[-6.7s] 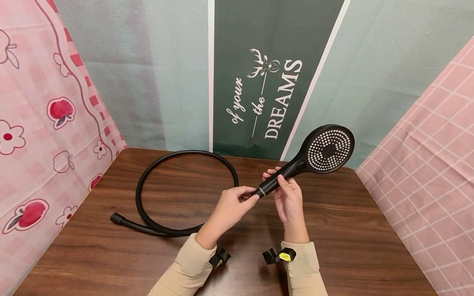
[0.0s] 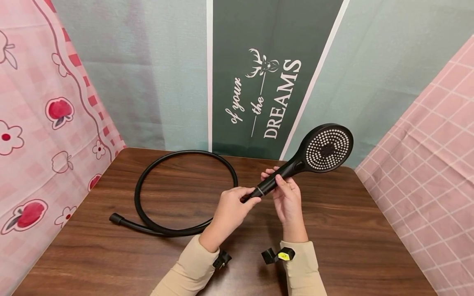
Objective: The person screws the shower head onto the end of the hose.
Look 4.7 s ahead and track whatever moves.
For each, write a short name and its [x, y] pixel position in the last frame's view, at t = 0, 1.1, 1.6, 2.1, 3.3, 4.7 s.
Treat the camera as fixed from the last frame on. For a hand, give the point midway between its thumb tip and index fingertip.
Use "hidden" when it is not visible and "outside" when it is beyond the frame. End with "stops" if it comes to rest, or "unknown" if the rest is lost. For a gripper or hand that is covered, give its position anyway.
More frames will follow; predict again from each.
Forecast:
black shower head: [310, 158] [304, 159] [301, 159] [296, 159] [280, 181] hidden
left hand: [264, 196] [264, 194] [261, 193] [259, 194] [256, 209] unknown
right hand: [281, 172] [284, 169] [334, 165] [337, 159] [312, 182] unknown

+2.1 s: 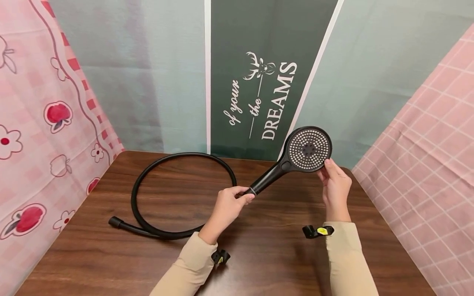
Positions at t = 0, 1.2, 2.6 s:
black shower head: [293, 160] [278, 181] hidden
left hand: [258, 194] [255, 209] unknown
right hand: [334, 159] [310, 182] unknown

